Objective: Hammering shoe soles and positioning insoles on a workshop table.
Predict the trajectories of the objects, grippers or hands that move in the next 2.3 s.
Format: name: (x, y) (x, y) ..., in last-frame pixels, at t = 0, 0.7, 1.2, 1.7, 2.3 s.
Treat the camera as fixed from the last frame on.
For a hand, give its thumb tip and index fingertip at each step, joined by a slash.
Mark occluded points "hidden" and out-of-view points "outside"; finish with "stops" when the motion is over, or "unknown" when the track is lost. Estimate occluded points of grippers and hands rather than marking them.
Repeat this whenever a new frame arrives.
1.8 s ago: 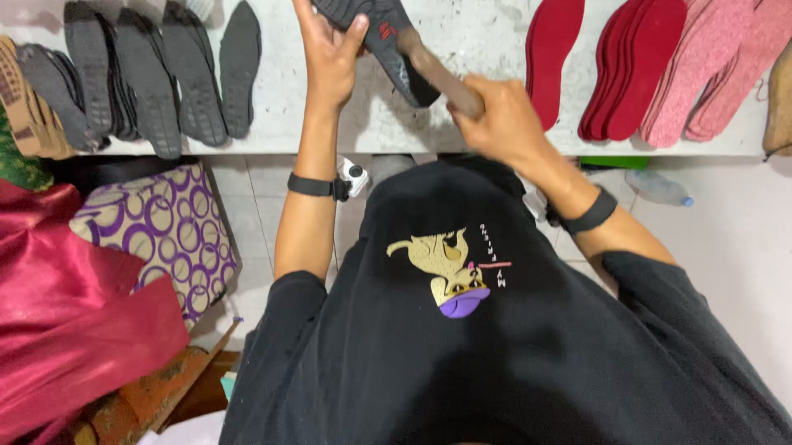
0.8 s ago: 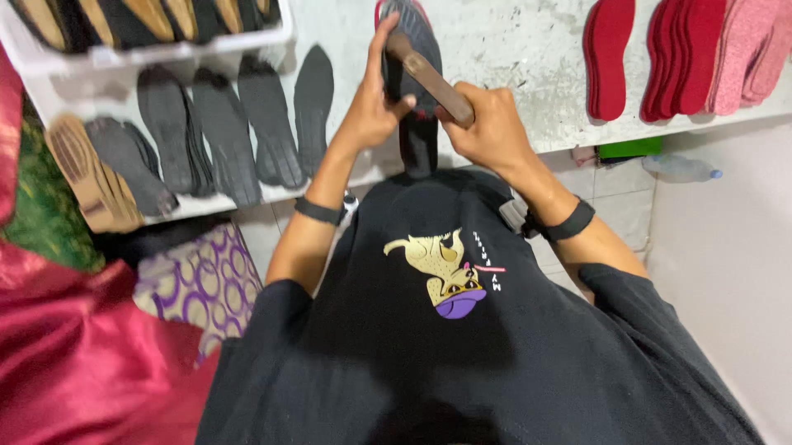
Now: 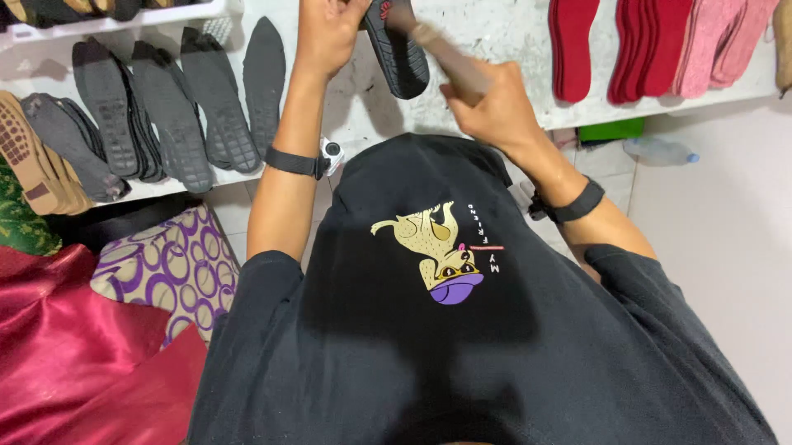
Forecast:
wooden-handled hammer: (453, 64) (473, 67) (451, 31) (442, 43) (364, 88)
black sole with red insole attached: (341, 57) (334, 21) (315, 67) (332, 60) (269, 44)
right hand: (442, 78)/(447, 64) (472, 84)/(483, 70) (456, 54)/(466, 34) (424, 67)/(434, 46) (298, 111)/(285, 63)

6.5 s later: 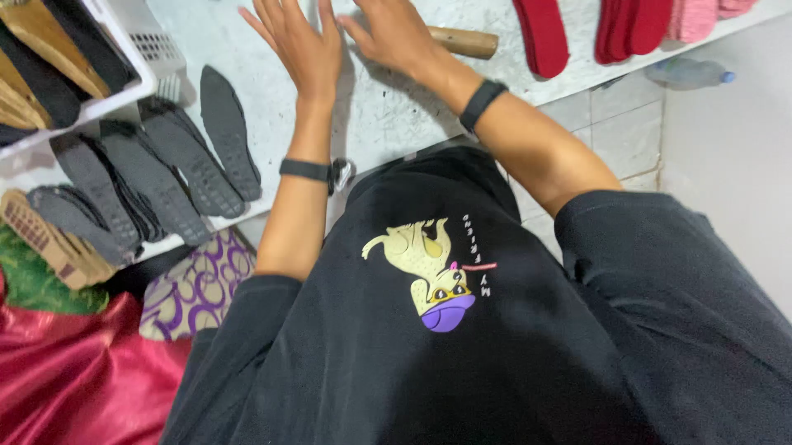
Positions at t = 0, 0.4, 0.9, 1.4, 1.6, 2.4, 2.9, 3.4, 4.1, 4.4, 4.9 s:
red insole with grey underside: (542, 25) (542, 25) (542, 25) (564, 24) (564, 27) (529, 26) outside (383, 8) (379, 12) (381, 12) outside
left hand: outside (423, 5)/outside (555, 35)/(559, 1) (645, 41)/(647, 21) (643, 38)/(643, 23) outside outside (375, 19)/outside (387, 34)/outside (391, 35)/outside (388, 22)/outside

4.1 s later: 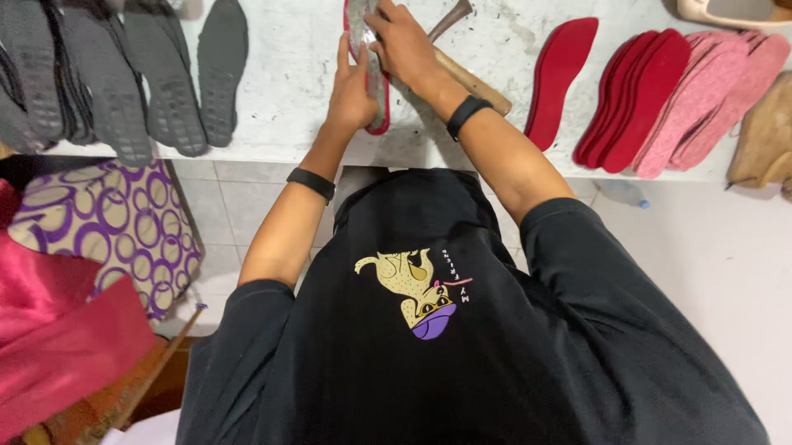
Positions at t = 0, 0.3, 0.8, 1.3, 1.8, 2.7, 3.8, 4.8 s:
red insole with grey underside: (369, 59) (370, 61) (383, 55) (315, 69) stops
black ribbed rubber sole: hidden hidden hidden hidden hidden (268, 90) (321, 85) (316, 80)
left hand: (370, 92)/(363, 39) (374, 93)/(366, 41) (373, 85)/(364, 38) (185, 137)/(151, 115) (154, 167)/(94, 143) (275, 106)/(260, 75) (317, 88)/(296, 72) (320, 82)/(301, 76)
right hand: (376, 46)/(367, 18) (385, 36)/(384, 35) (426, 34)/(425, 19) (244, 129)/(238, 118) (154, 142)/(163, 137) (270, 146)/(284, 138) (334, 129)/(329, 109) (314, 152)/(322, 103)

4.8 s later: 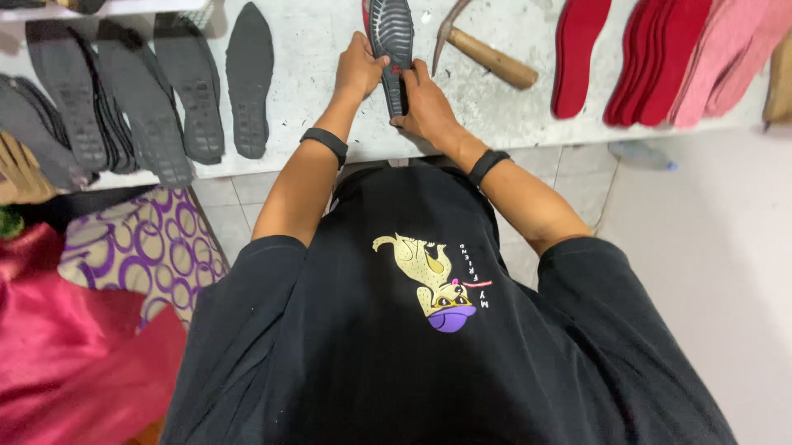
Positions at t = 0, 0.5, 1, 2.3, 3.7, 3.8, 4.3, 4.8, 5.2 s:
red insole with grey underside: (370, 25) (370, 25) (370, 25) (370, 25) (370, 25) (370, 25) (378, 49) (386, 71) (392, 89)
black ribbed rubber sole: (392, 52) (410, 49) (286, 94) hidden hidden hidden hidden hidden hidden
black ribbed rubber sole: hidden hidden hidden hidden (362, 63) (375, 65) (402, 63) stops
left hand: (390, 58)/(371, 53) (403, 61)/(384, 56) (289, 92)/(271, 81) (82, 168)/(65, 156) (353, 49)/(357, 36) (360, 43)/(361, 31) (383, 47)/(373, 31) (384, 48)/(368, 34) (400, 55)/(383, 50)
right hand: (394, 125)/(404, 70) (415, 126)/(423, 72) (297, 123)/(277, 71) (122, 151)/(125, 143) (353, 96)/(365, 66) (370, 96)/(381, 63) (419, 87)/(411, 59) (420, 91)/(413, 59) (441, 74)/(434, 62)

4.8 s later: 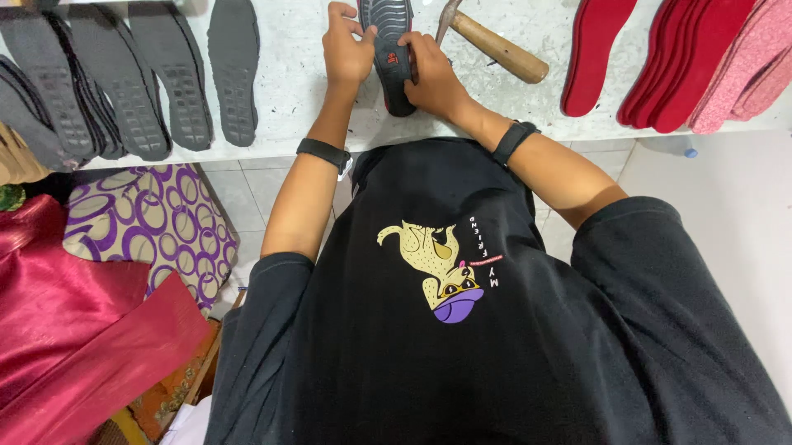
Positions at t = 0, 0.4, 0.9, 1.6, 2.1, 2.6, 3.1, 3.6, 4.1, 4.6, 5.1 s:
wooden-handled hammer: (485, 42) (485, 42) (485, 42) outside outside outside outside outside outside outside outside
red insole with grey underside: (379, 62) (380, 75) (435, 53) outside outside outside outside outside outside outside (541, 2)
black ribbed rubber sole: (391, 47) (389, 49) (429, 13) outside outside outside outside outside outside outside outside
left hand: (372, 27)/(352, 11) (389, 36)/(369, 30) outside outside outside outside outside outside outside outside outside
right hand: (410, 80)/(399, 43) (434, 60)/(426, 46) (415, 83)/outside (609, 63)/outside (640, 21)/outside (710, 7)/(738, 6) (712, 9)/outside outside outside outside outside/(744, 1)

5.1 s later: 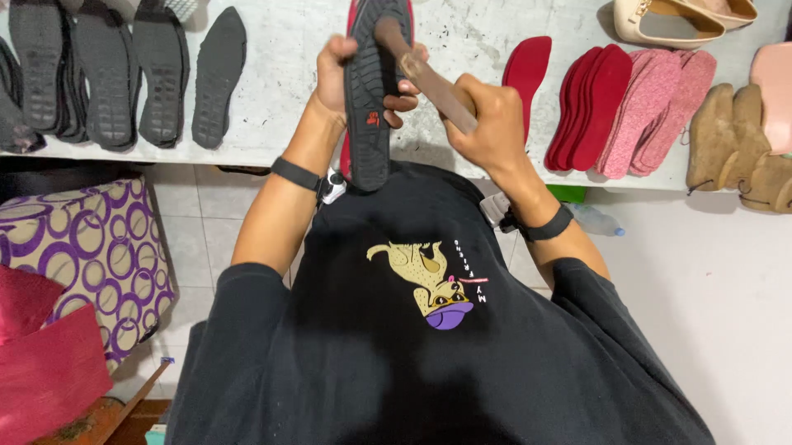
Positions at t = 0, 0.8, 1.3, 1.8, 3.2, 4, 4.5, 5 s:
wooden-handled hammer: (433, 84) (434, 91) (437, 86) (461, 54) (526, 96) (523, 108) (450, 97) (418, 125)
red insole with grey underside: (350, 99) (354, 76) (351, 67) (350, 65) (452, 77) (432, 83) (380, 87) (363, 85)
black ribbed rubber sole: (374, 89) (378, 81) (374, 75) (372, 76) (470, 91) (455, 92) (402, 69) (383, 62)
left hand: (343, 22)/(419, 57) (357, 66)/(417, 69) (357, 66)/(415, 73) (350, 65)/(406, 69) (450, 94)/(502, 83) (435, 93)/(496, 77) (388, 36)/(443, 30) outside/(406, 18)
right hand: (439, 103)/(452, 106) (443, 106)/(454, 107) (444, 98)/(454, 101) (456, 78)/(463, 73) (547, 122)/(556, 111) (536, 123)/(547, 122) (467, 121)/(478, 119) (442, 144)/(451, 137)

